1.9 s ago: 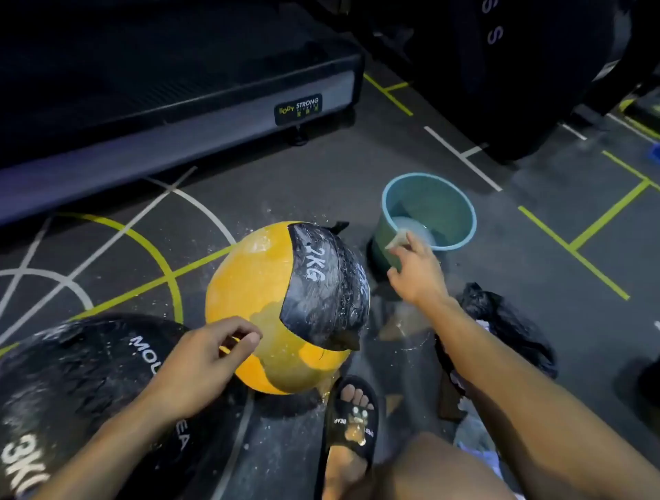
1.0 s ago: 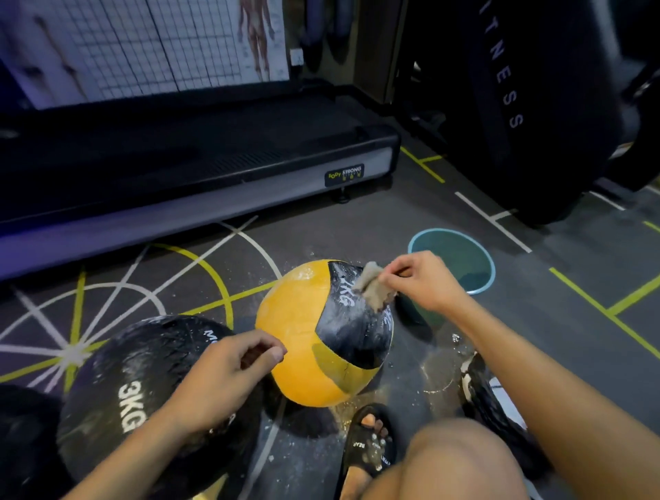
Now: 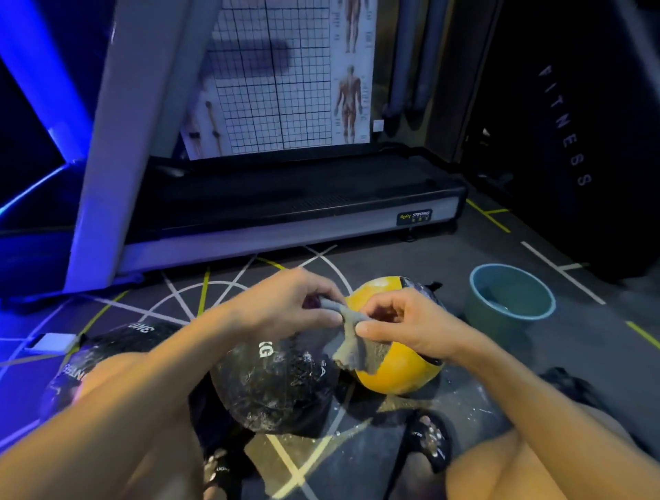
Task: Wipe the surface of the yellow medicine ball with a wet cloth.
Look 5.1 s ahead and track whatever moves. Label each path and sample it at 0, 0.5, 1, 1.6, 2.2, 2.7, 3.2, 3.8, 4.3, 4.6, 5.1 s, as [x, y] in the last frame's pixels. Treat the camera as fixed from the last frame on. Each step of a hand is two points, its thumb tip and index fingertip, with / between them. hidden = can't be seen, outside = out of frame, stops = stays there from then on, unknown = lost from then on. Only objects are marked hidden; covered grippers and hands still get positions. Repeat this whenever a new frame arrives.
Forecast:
yellow and black 2KG medicine ball: [397, 338] [397, 338] [397, 338] [397, 338] [387, 321] [385, 314] [386, 322] [384, 319] [386, 318] [389, 316] [413, 316]
small grey wet cloth: [352, 337] [397, 302] [442, 319] [442, 336] [436, 336] [437, 330] [419, 276] [445, 291] [429, 279] [435, 279] [468, 279]
left hand: [342, 317]/[346, 318] [376, 284]/[382, 286] [438, 318]/[423, 324] [416, 329]/[417, 326] [385, 298]/[375, 278] [408, 307]/[403, 308] [418, 334]/[403, 325] [395, 311]/[402, 308] [398, 314]/[394, 316] [398, 307]/[394, 308] [380, 295]/[380, 291]
right hand: [356, 327]/[355, 324] [410, 302]/[405, 290] [456, 298]/[447, 307] [451, 326]/[446, 328] [436, 336]/[436, 333] [439, 324]/[442, 328] [425, 281]/[422, 278] [444, 288]/[448, 296] [426, 274]/[423, 278] [433, 277]/[437, 283] [470, 279]/[471, 286]

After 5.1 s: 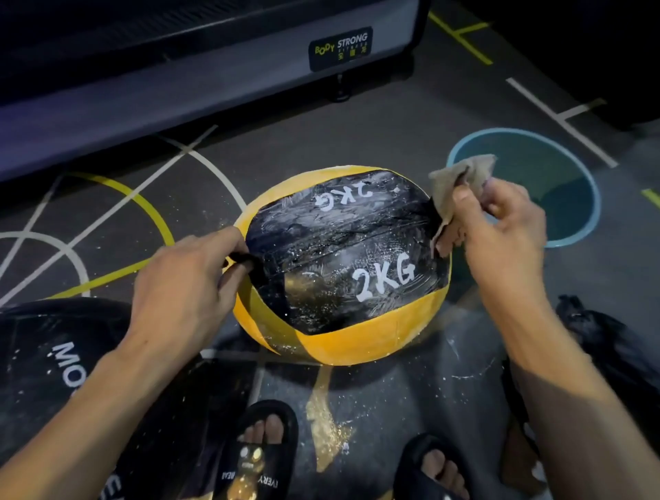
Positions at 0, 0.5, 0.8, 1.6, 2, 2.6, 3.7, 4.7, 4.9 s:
yellow and black 2KG medicine ball: [341, 265] [343, 263] [351, 269] [340, 263] [342, 261] [352, 260] [332, 259] [328, 261] [337, 260]
small grey wet cloth: [457, 192] [465, 273] [487, 277] [465, 272] [461, 272] [364, 316] [446, 209] [410, 220] [339, 268]
left hand: [248, 267]/[244, 259] [262, 259]/[259, 248] [298, 294]/[289, 251] [269, 277]/[279, 245] [270, 272]/[287, 243] [291, 277]/[310, 246] [251, 281]/[267, 266] [262, 286]/[277, 265] [268, 285]/[286, 260]
right hand: [462, 190]/[465, 211] [476, 254]/[471, 246] [497, 271]/[499, 298] [461, 289]/[446, 285] [460, 293]/[450, 287] [380, 337]/[374, 304] [447, 230]/[437, 246] [426, 242]/[411, 240] [350, 295]/[337, 270]

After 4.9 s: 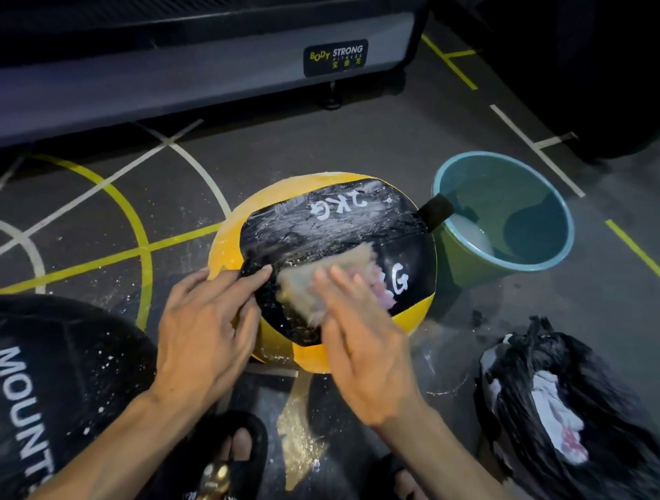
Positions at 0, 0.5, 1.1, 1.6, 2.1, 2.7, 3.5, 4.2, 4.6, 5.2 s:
small grey wet cloth: [325, 280] [320, 301] [383, 252] [311, 282] [294, 310] [415, 296] [297, 394] [424, 240] [401, 245] [390, 251]
left hand: [249, 294]/[269, 268] [260, 286]/[280, 255] [275, 262]/[290, 249] [277, 253]/[290, 245] [273, 255]/[285, 244] [270, 260]/[283, 247] [262, 269]/[276, 256] [254, 302]/[269, 280] [255, 305]/[271, 283] [259, 310]/[271, 285]
right hand: [335, 309]/[322, 282] [339, 329]/[321, 297] [384, 277]/[380, 257] [308, 309]/[300, 277] [296, 337]/[279, 310] [426, 311]/[410, 323] [319, 374]/[302, 371] [436, 250]/[432, 238] [405, 262]/[396, 248] [402, 270]/[393, 248]

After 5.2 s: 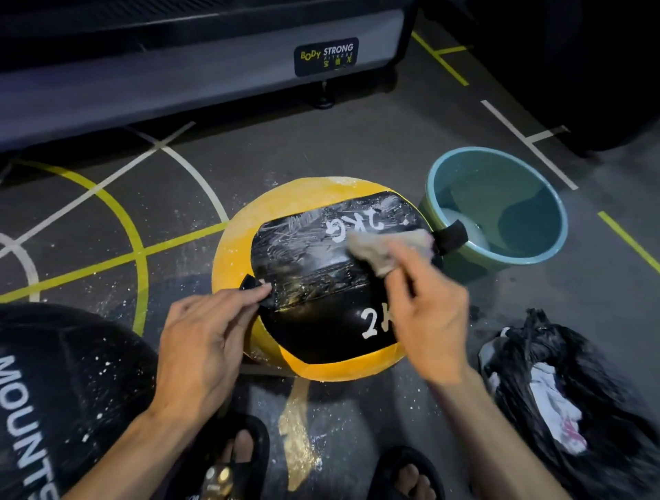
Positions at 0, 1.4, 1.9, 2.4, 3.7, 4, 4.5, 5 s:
yellow and black 2KG medicine ball: [324, 278] [316, 282] [312, 294] [321, 301] [324, 291] [325, 281] stops
small grey wet cloth: [386, 248] [305, 286] [286, 350] [276, 348] [454, 243] [304, 284] [336, 226] [300, 216]
left hand: [257, 311]/[268, 285] [251, 296]/[261, 267] [247, 303]/[251, 261] [248, 316]/[254, 277] [263, 320]/[265, 284] [263, 314]/[266, 284] [259, 301]/[267, 283] [254, 301]/[265, 288]
right hand: [398, 267]/[389, 245] [295, 324]/[282, 312] [275, 369]/[262, 364] [289, 321]/[276, 314] [463, 244]/[456, 234] [293, 315]/[271, 297] [333, 246]/[315, 229] [303, 232]/[280, 217]

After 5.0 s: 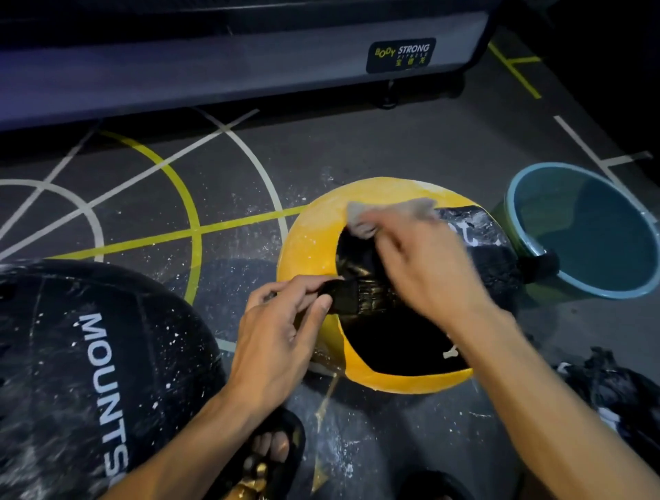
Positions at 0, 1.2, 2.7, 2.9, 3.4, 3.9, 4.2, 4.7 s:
yellow and black 2KG medicine ball: [398, 285] [394, 285] [392, 292] [388, 293] [395, 294] [405, 291] [408, 289] [412, 275]
small grey wet cloth: [384, 214] [494, 230] [521, 263] [499, 309] [492, 340] [479, 379] [498, 335] [507, 383]
left hand: [328, 295]/[338, 284] [300, 262]/[306, 259] [360, 293]/[370, 262] [354, 287]/[363, 259] [363, 276]/[377, 250] [382, 267]/[390, 242] [387, 267]/[396, 241] [395, 227]/[402, 207]
right hand: [385, 231]/[361, 212] [505, 250]/[494, 234] [537, 269]/[522, 251] [512, 329]/[493, 305] [500, 358]/[481, 346] [500, 368]/[492, 357] [506, 354]/[489, 341] [528, 376]/[515, 357]

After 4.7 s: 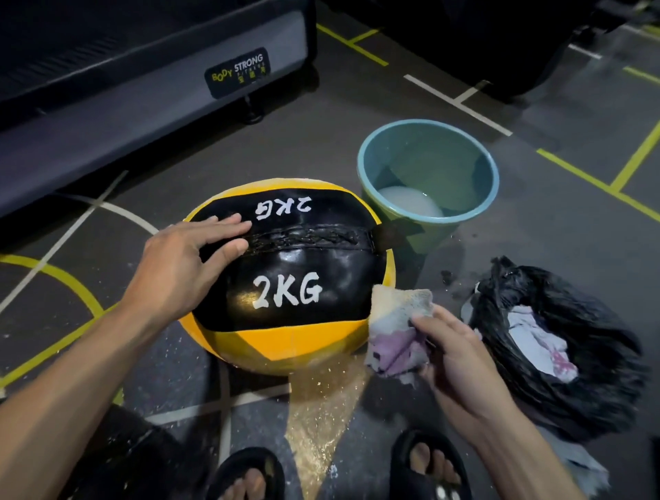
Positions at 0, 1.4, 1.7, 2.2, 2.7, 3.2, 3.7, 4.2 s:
yellow and black 2KG medicine ball: [285, 276] [289, 277] [294, 278] [277, 287] [280, 285] [276, 287] [270, 287] [270, 287]
small grey wet cloth: [398, 332] [424, 313] [408, 250] [394, 274] [387, 311] [424, 263] [354, 278] [356, 277]
left hand: [244, 243]/[251, 220] [243, 246]/[250, 221] [243, 249]/[252, 222] [360, 279]/[359, 261] [348, 274]/[350, 254] [345, 286]/[347, 264] [342, 292]/[334, 279] [341, 290]/[335, 280]
right hand: [409, 318]/[399, 306] [450, 316]/[425, 309] [403, 260]/[397, 256] [400, 287]/[411, 254] [395, 320]/[391, 297] [435, 269]/[432, 247] [359, 294]/[352, 277] [363, 289]/[354, 271]

